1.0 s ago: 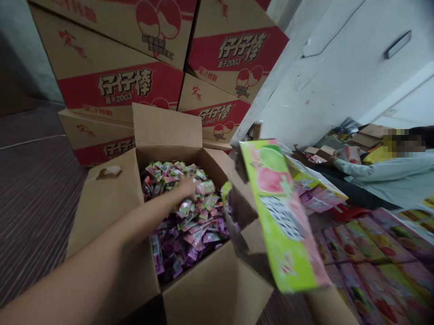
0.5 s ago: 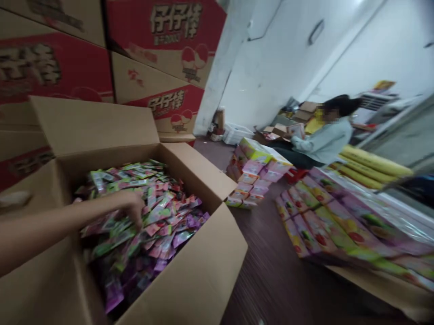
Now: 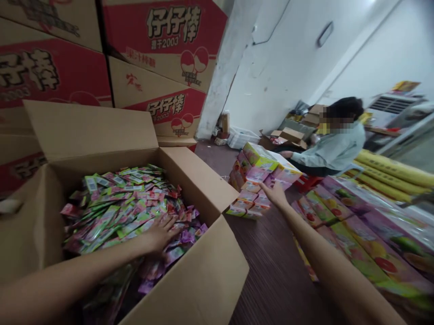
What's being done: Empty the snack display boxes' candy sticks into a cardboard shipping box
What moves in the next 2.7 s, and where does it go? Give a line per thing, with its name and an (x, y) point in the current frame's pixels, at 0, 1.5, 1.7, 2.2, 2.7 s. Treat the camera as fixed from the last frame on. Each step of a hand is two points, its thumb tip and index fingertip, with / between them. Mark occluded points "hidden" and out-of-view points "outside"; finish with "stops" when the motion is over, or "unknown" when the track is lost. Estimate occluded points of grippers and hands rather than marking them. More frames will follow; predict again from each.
stack of snack boxes with an orange and white top box: (273, 184) (273, 184) (273, 184) (304, 171) (301, 170)
pile of wrapped candy sticks: (132, 221) (142, 209) stops
left hand: (162, 260)/(182, 228) (157, 234)/(165, 223) (157, 236)/(165, 224) (161, 235)/(164, 225) (165, 238)/(164, 224)
right hand: (258, 186)/(266, 183) (255, 215)/(271, 220) (250, 215)/(267, 218) (244, 212)/(263, 214) (246, 219)/(266, 221)

